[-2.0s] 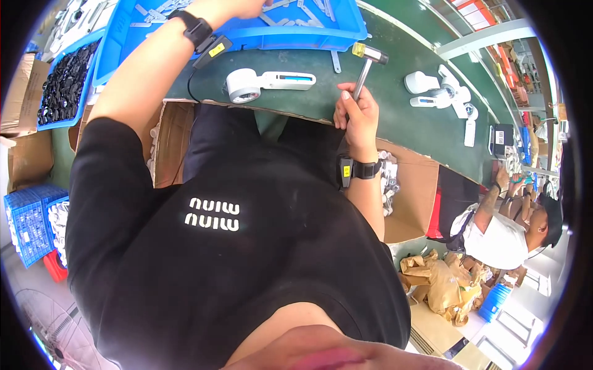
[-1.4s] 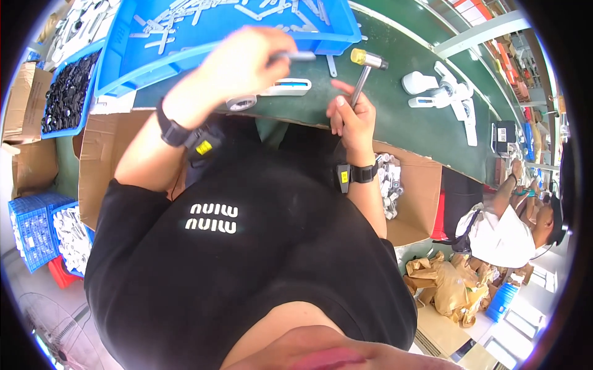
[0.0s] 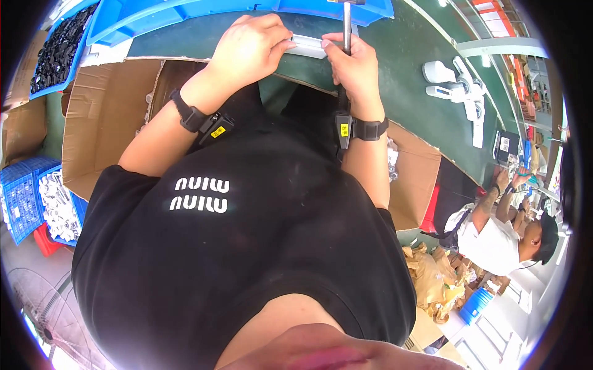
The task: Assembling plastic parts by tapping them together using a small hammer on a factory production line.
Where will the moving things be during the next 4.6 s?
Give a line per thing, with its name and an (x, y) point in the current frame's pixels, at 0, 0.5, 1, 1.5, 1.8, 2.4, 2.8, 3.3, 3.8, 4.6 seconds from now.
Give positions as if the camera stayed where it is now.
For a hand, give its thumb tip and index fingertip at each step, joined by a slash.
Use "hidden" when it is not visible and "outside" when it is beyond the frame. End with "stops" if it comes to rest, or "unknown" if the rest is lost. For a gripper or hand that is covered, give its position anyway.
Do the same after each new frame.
small mallet with yellow and black head: (347, 26) (340, 30) (389, 59) (339, 60) (338, 58) (360, 66) (342, 59) (375, 60) (359, 47) (370, 46)
white handheld fan body: (289, 44) (291, 43) (287, 45) (287, 45) (283, 45) (294, 48) (294, 40) (300, 39) stops
thin gray plastic cover strip: (307, 42) (312, 43) (315, 46) (311, 46) (311, 46) (276, 66) (283, 40) stops
left hand: (291, 45)/(288, 37) (299, 48)/(298, 41) (296, 46)/(298, 43) (296, 47)/(297, 46) (296, 45)/(295, 45) (286, 56)/(303, 52) (287, 55)/(286, 39) (287, 46)/(288, 22) (291, 46)/(293, 21) (294, 46)/(290, 20)
right hand: (325, 42)/(324, 42) (322, 44)/(323, 45) (372, 87)/(386, 58) (349, 90)/(353, 61) (354, 85)/(362, 59) (353, 91)/(361, 67) (343, 86)/(348, 58) (353, 91)/(364, 56) (347, 81)/(356, 46) (348, 79)/(353, 50)

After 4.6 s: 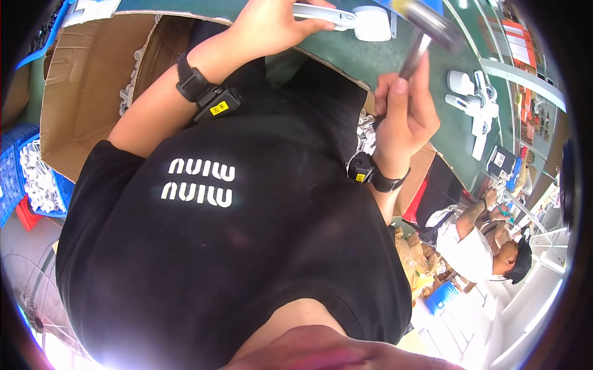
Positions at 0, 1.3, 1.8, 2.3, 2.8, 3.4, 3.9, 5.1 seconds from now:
small mallet with yellow and black head: (419, 50) (393, 61) (456, 81) (407, 63) (442, 86) (352, 73) (400, 98) (415, 59)
white handheld fan body: (341, 18) (346, 23) (199, 29) (94, 92) hidden hidden hidden hidden
white handheld fan body: (463, 105) (463, 105) (463, 105) (463, 105) (466, 106) (414, 83) (333, 24) (333, 24)
left hand: (329, 22)/outside (323, 27)/outside (155, 13)/(165, 1) (84, 94)/(89, 92) (123, 132)/(125, 133) (123, 115)/(123, 123) (122, 117)/(119, 119) outside
right hand: (384, 75)/(399, 47) (378, 83)/(404, 59) (439, 90)/(467, 91) (412, 87)/(429, 75) (440, 104)/(456, 93) (368, 77)/(382, 85) (406, 103)/(426, 100) (386, 70)/(384, 56)

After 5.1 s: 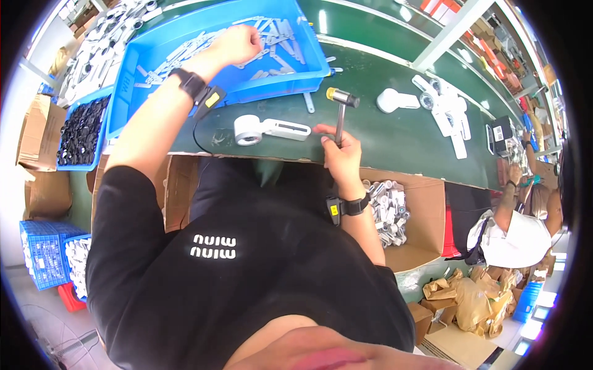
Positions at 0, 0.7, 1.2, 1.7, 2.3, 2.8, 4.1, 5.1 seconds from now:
small mallet with yellow and black head: (341, 115) (357, 128) (350, 106) (325, 102) (317, 102) (310, 110) (341, 136) (334, 130)
white handheld fan body: (269, 129) (269, 129) (278, 126) (276, 130) (274, 133) (273, 133) (277, 130) (280, 125)
thin gray plastic cover strip: hidden (281, 56) (302, 115) (289, 126) (287, 129) (288, 128) (297, 130) (261, 130)
left hand: (263, 49)/(256, 46) (281, 61)/(279, 57) (282, 128)/(279, 105) (281, 133)/(275, 112) (280, 138)/(269, 127) (280, 135)/(269, 126) (288, 133)/(288, 127) (260, 146)/(265, 134)
right hand: (325, 139)/(319, 129) (331, 140)/(327, 127) (321, 121)/(320, 125) (309, 123)/(311, 129) (304, 123)/(309, 127) (303, 127)/(309, 127) (337, 159)/(343, 138) (331, 152)/(330, 131)

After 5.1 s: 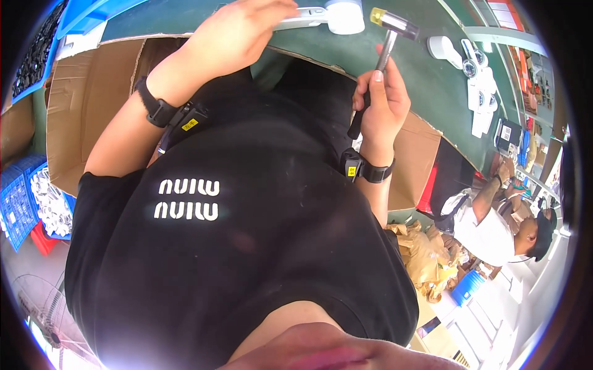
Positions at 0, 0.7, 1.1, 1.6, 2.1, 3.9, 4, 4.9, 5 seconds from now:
small mallet with yellow and black head: (386, 48) (424, 43) (407, 41) (391, 34) (403, 43) (353, 3) (352, 2) (342, 5) (341, 5)
white handheld fan body: (317, 17) (317, 18) (315, 18) (305, 11) (277, 16) (290, 20) (289, 20) (299, 20) (297, 21)
thin gray plastic cover strip: (295, 14) (301, 17) (289, 19) (283, 6) hidden (310, 21) (309, 20) (316, 21) (318, 22)
left hand: (286, 34)/(299, 21) (285, 26)/(295, 12) (286, 30)/(292, 10) (276, 16)/outside (328, 37)/(338, 23) (294, 27)/(297, 7) (293, 27)/(296, 8) (303, 24)/(301, 14) (305, 26)/(303, 16)
right hand: (376, 71)/(379, 47) (377, 68)/(393, 37) (379, 64)/(402, 36) (373, 55)/(393, 32) (385, 63)/(401, 37) (335, 23)/(333, 24) (335, 24)/(333, 26) (328, 22)/(330, 25) (328, 22)/(330, 25)

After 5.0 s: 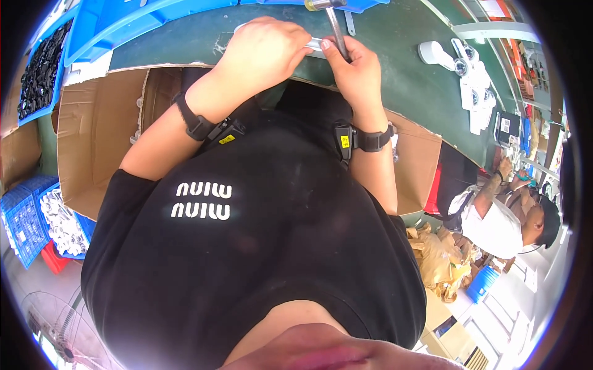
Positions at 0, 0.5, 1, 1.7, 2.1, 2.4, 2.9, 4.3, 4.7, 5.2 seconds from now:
small mallet with yellow and black head: (335, 24) (392, 68) (345, 59) (361, 65) (346, 47) (344, 42) (361, 33) (462, 70) (396, 53) (378, 47)
white handheld fan body: (295, 44) (295, 42) (292, 42) (304, 35) (304, 36) (304, 34) (302, 37) (304, 38) (211, 76) (114, 134)
white handheld fan body: (436, 55) (436, 55) (436, 55) (436, 55) (436, 55) (436, 55) (436, 55) (436, 55) (388, 44) (353, 55)
thin gray plastic cover strip: (314, 43) (321, 45) (315, 44) (282, 41) (289, 36) (290, 34) (273, 40) (280, 41) hidden hidden
left hand: (303, 49)/(300, 40) (297, 46)/(303, 39) (300, 44)/(305, 37) (289, 51)/(295, 32) (278, 43)/(286, 30) (280, 42)/(288, 29) (282, 45)/(280, 18) (281, 47)/(283, 33) (170, 77)/(175, 68) (107, 141)/(111, 138)
right hand: (323, 42)/(326, 44) (373, 92)/(383, 63) (358, 89)/(365, 62) (356, 91)/(365, 65) (350, 73)/(356, 45) (354, 69)/(365, 41) (342, 72)/(348, 41) (449, 80)/(458, 70) (391, 77)/(399, 59) (373, 77)/(378, 44)

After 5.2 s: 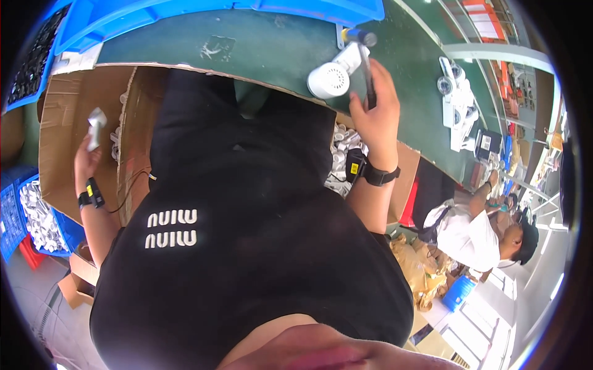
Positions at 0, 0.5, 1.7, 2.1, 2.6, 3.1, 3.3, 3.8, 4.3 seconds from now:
small mallet with yellow and black head: (365, 63) (262, 55) (369, 57) (374, 59) (365, 39) (364, 43) (352, 39) (335, 39) (333, 43)
white handheld fan body: (339, 70) (261, 61) (291, 61) (291, 61) (291, 61) (281, 63) (280, 64) (281, 62) (290, 60)
thin gray plastic cover strip: hidden hidden hidden outside (328, 41) (305, 56) (302, 57) (302, 60) (310, 62)
left hand: (88, 137)/(92, 134) (157, 98)/(161, 78) outside outside (303, 34)/(310, 29) (290, 64)/(285, 46) (290, 66)/(283, 51) (289, 64)/(284, 55) (296, 69)/(297, 59)
right hand: (357, 92)/(365, 60) (269, 81)/(277, 54) (335, 78)/(341, 57) (339, 77)/(342, 61) (329, 51)/(332, 41) (330, 55)/(328, 55) (324, 56)/(322, 58) (320, 61)/(320, 61) (321, 63)/(322, 63)

